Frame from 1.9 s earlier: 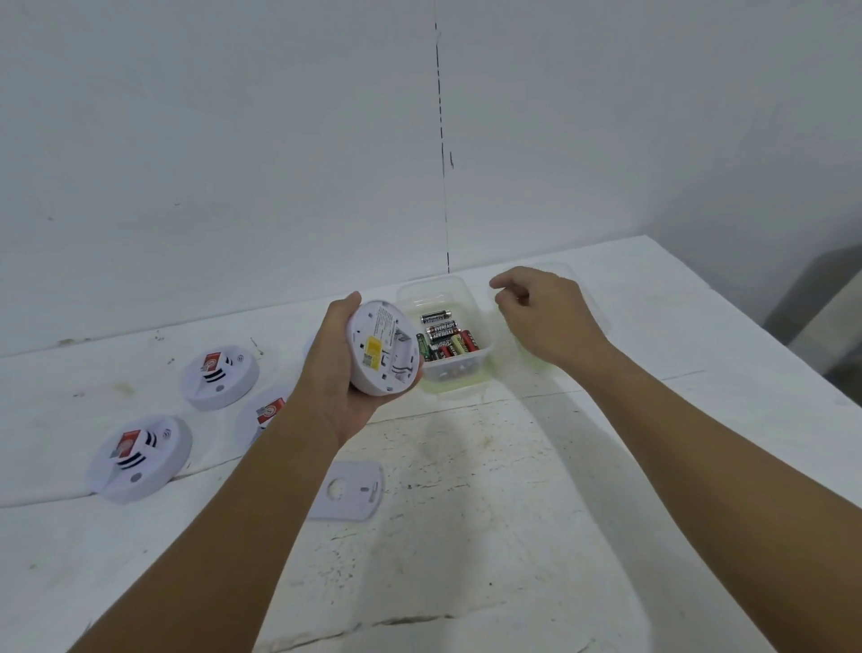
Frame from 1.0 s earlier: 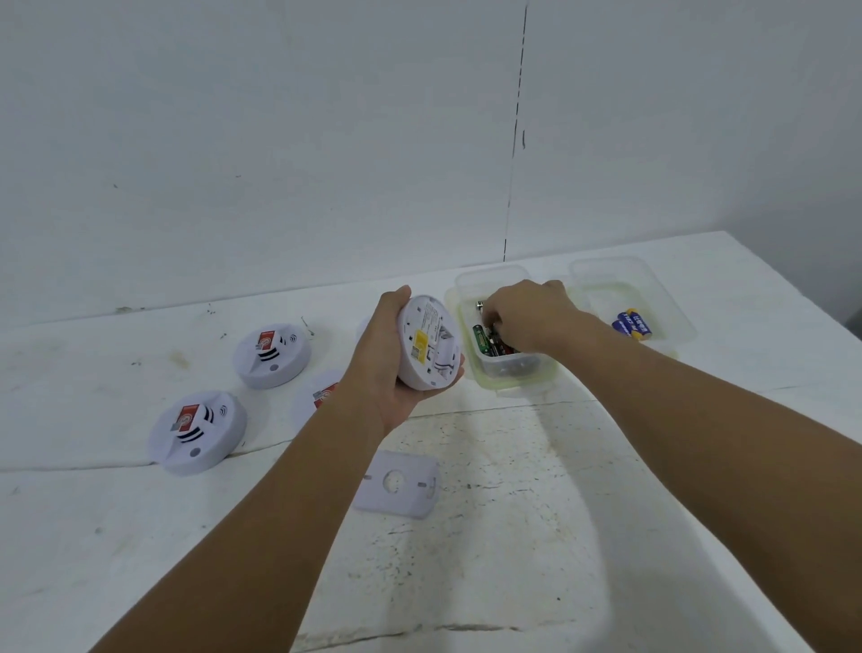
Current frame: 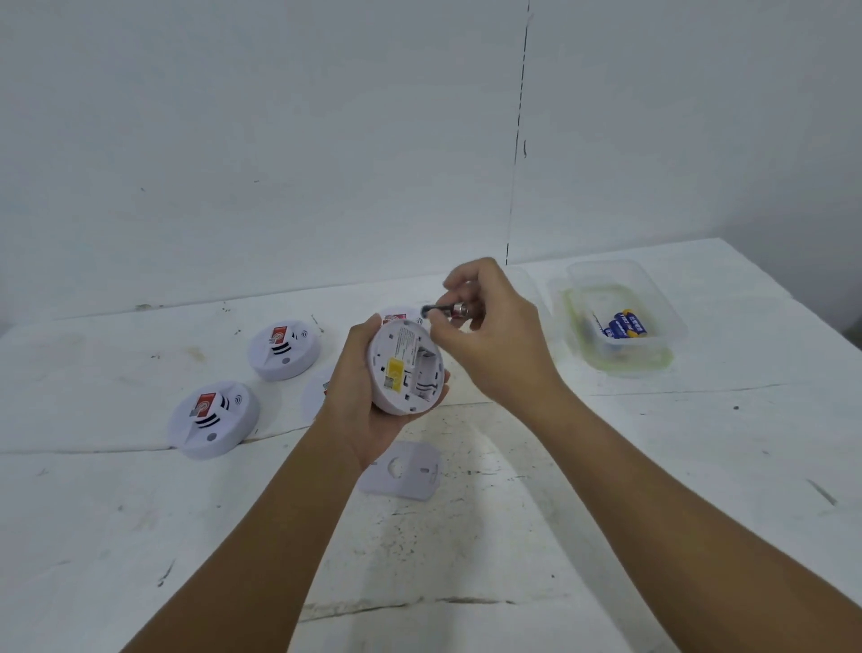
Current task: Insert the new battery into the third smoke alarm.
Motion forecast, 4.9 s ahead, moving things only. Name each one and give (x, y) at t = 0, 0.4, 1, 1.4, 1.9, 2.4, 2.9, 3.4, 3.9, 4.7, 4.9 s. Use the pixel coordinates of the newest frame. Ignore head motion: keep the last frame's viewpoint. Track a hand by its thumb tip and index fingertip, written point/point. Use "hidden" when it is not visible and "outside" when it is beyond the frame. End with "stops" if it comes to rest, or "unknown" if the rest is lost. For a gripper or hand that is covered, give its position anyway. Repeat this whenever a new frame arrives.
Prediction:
white round smoke alarm: (405, 366) (376, 400) (367, 410) (373, 405) (368, 398) (369, 399) (367, 396) (372, 396) (375, 397) (381, 394) (381, 390)
black and silver AA battery: (446, 311) (407, 391) (393, 406) (401, 403) (396, 396) (397, 399) (396, 396) (397, 398) (398, 404) (401, 398) (401, 394)
left hand: (386, 319)/(422, 328) (342, 354)/(390, 356) (332, 363)/(391, 362) (342, 355)/(400, 357) (339, 351)/(398, 352) (340, 352)/(397, 352) (337, 351)/(395, 352) (340, 348)/(394, 347) (352, 346)/(402, 343) (353, 342)/(402, 344) (351, 339)/(403, 342)
right hand: (435, 313)/(449, 291) (408, 388)/(398, 369) (389, 414)/(396, 380) (384, 413)/(407, 378) (405, 392)/(401, 371) (388, 398)/(402, 370) (401, 395)/(400, 366) (404, 397)/(396, 367) (407, 392)/(410, 361) stops

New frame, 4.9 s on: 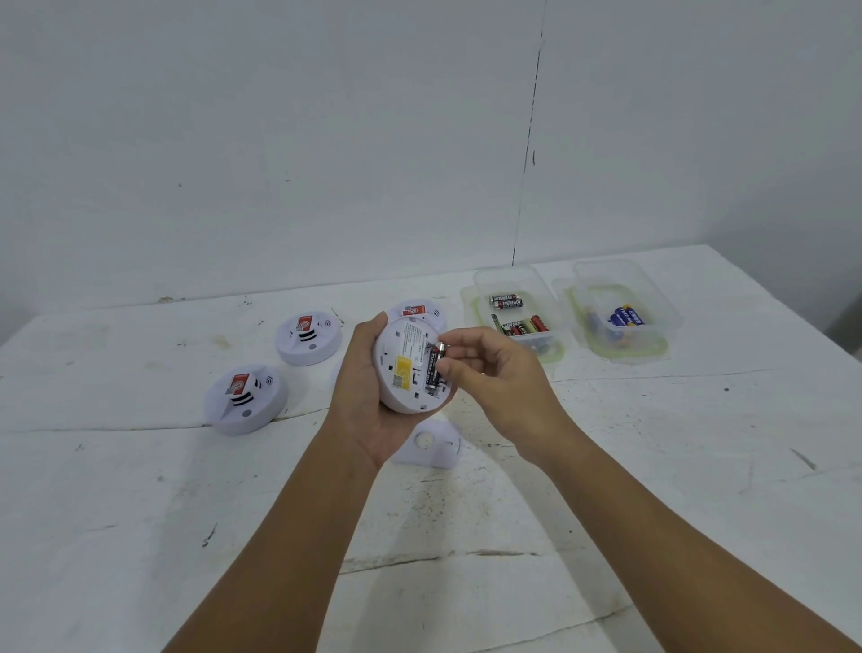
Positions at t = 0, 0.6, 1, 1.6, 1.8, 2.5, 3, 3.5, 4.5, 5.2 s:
white round smoke alarm: (412, 365) (407, 362) (406, 358) (440, 324) (450, 322) (450, 324) (436, 338) (438, 355) (417, 362) (413, 355)
black and silver AA battery: (434, 366) (428, 368) (426, 365) (457, 330) (465, 330) (464, 332) (453, 345) (459, 359) (441, 361) (439, 354)
black and silver AA battery: hidden hidden hidden hidden hidden hidden (505, 278) (474, 313) (437, 371) (431, 362)
left hand: (389, 316)/(431, 323) (385, 315)/(426, 319) (387, 312)/(425, 320) (424, 280)/(450, 296) (434, 278)/(459, 294) (434, 281)/(458, 298) (418, 293)/(450, 307) (417, 312)/(447, 315) (388, 322)/(430, 322) (387, 313)/(434, 319)
right hand: (442, 368)/(442, 341) (438, 364)/(435, 347) (432, 369)/(428, 344) (514, 301)/(499, 298) (523, 300)/(504, 303) (532, 314)/(511, 321) (520, 283)/(506, 262) (474, 307)/(478, 288) (430, 386)/(430, 355) (431, 384)/(438, 347)

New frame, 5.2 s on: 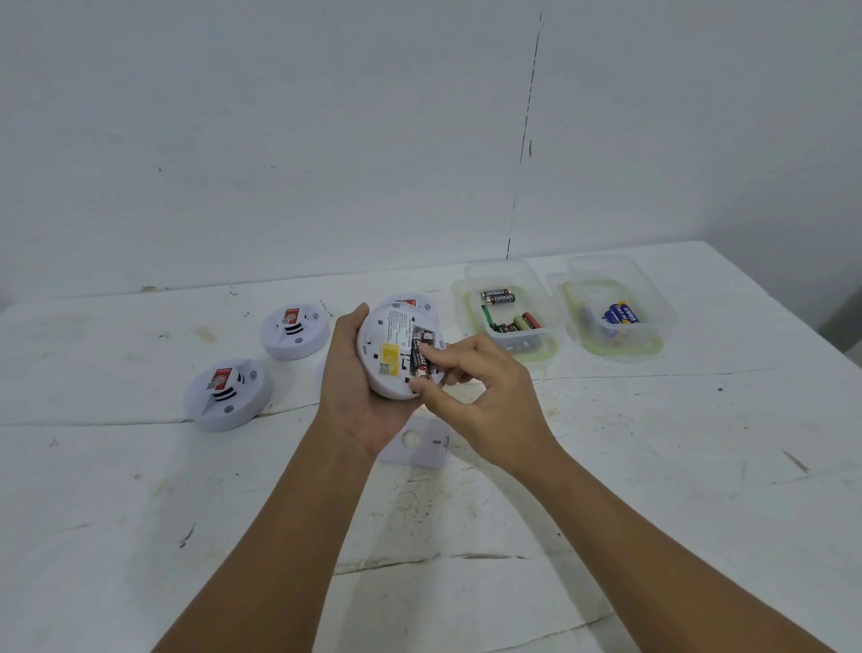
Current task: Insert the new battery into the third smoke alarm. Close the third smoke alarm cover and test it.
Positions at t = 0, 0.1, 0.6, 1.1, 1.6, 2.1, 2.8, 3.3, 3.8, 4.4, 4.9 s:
white round smoke alarm: (400, 351) (400, 351) (403, 352) (401, 348) (395, 353) (397, 366) (348, 382) (330, 392) (365, 411) (364, 399) (365, 397)
black and silver AA battery: (427, 351) (427, 351) (430, 351) (427, 348) (420, 353) (421, 362) (369, 389) (350, 397) (374, 430) hidden hidden
black and silver AA battery: (419, 359) (419, 359) (422, 361) (419, 356) (412, 356) (413, 360) (361, 386) (343, 394) (368, 427) hidden hidden
white plastic alarm cover plate: (414, 440) (414, 440) (414, 440) (414, 440) (414, 440) (414, 440) (408, 439) (422, 406) (393, 395) (372, 402) (371, 397)
left hand: (374, 308)/(422, 314) (373, 307)/(421, 313) (383, 307)/(427, 311) (378, 305)/(425, 310) (373, 309)/(417, 315) (377, 320)/(418, 321) (325, 340)/(356, 341) (303, 348)/(340, 349) (346, 355)/(388, 363) (334, 350)/(386, 361) (337, 345)/(390, 355)
right hand: (418, 383)/(426, 344) (419, 383)/(425, 343) (428, 378)/(430, 348) (423, 371)/(423, 344) (419, 373)/(415, 346) (409, 385)/(438, 343) (390, 448)/(399, 401) (412, 436)/(423, 375) (385, 424)/(386, 358) (368, 428)/(365, 377) (367, 421)/(359, 375)

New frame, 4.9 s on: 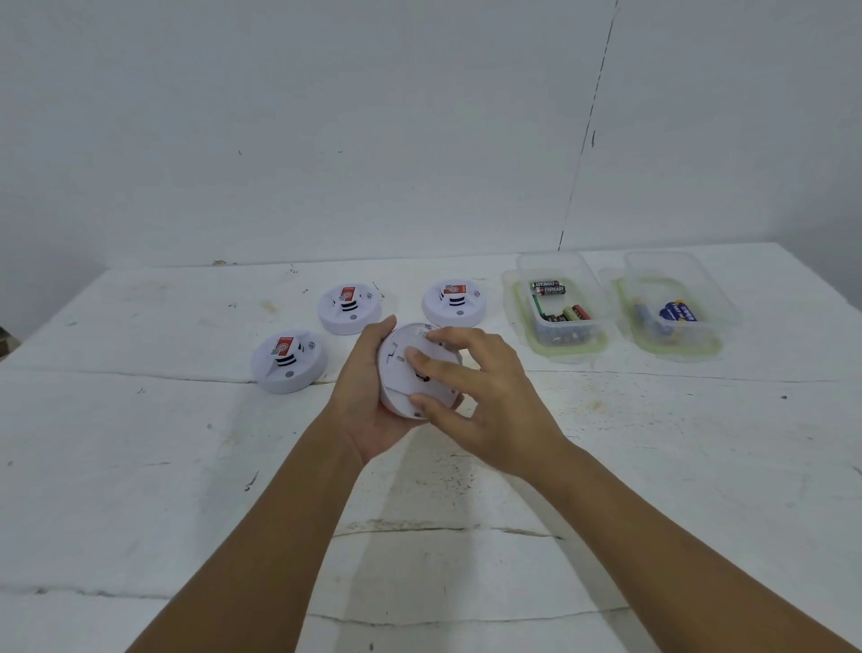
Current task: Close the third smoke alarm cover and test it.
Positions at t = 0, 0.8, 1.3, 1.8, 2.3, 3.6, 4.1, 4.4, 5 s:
white round smoke alarm: (419, 370) (418, 359) (417, 357) (420, 351) (420, 346) (494, 400) stops
white plastic alarm cover plate: (423, 372) (426, 357) (424, 353) (426, 347) (428, 343) hidden hidden hidden hidden
left hand: (395, 319)/(444, 333) (396, 309)/(443, 325) (393, 309)/(438, 321) (396, 301)/(436, 317) (401, 294)/(432, 311) (465, 388)/(469, 368) stops
right hand: (420, 392)/(415, 349) (420, 380)/(417, 331) (414, 377)/(415, 320) (410, 362)/(425, 316) (414, 358)/(430, 311) (502, 425)/(520, 345) (495, 431)/(523, 341) stops

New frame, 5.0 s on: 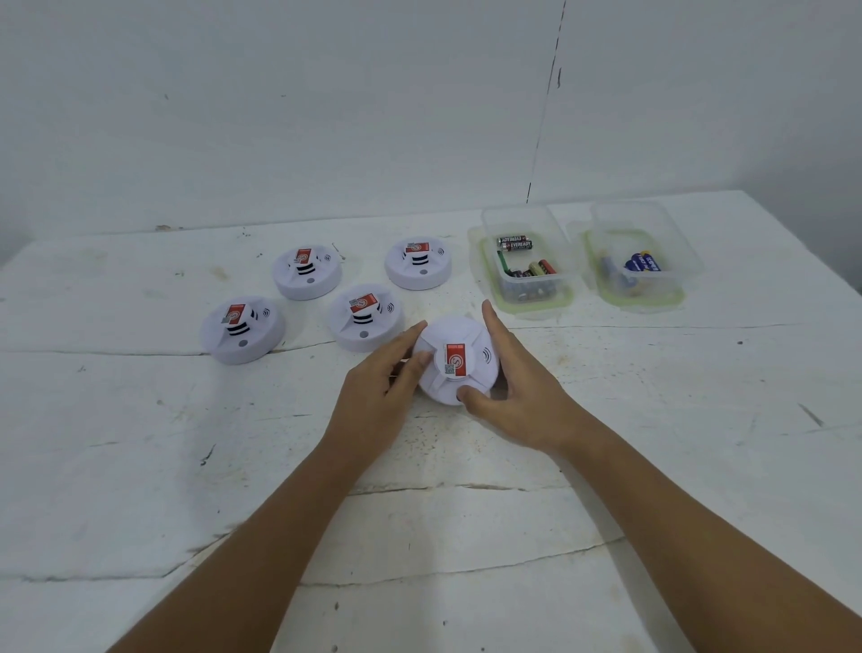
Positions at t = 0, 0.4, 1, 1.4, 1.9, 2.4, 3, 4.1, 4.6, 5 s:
white round smoke alarm: (457, 361) (456, 343) stops
left hand: (423, 352)/(426, 325) (422, 333)/(424, 307) stops

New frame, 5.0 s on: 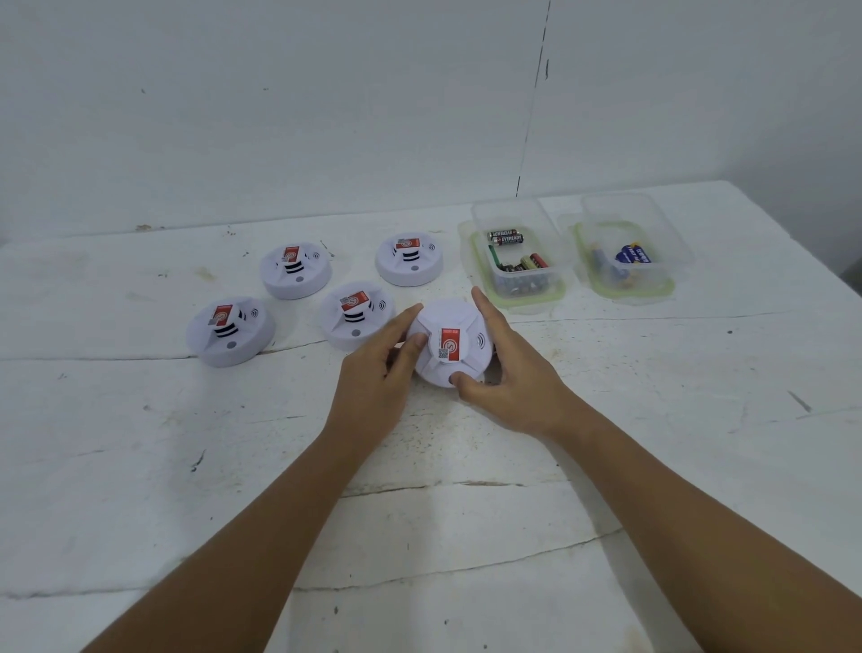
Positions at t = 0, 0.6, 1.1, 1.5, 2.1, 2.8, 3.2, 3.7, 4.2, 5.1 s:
right hand: (452, 379)/(474, 288) (450, 381)/(473, 289) (451, 378)/(474, 288) (452, 378)/(476, 288) (451, 380)/(472, 288) (451, 381)/(471, 289) (454, 368)/(474, 287) (462, 362)/(476, 288) stops

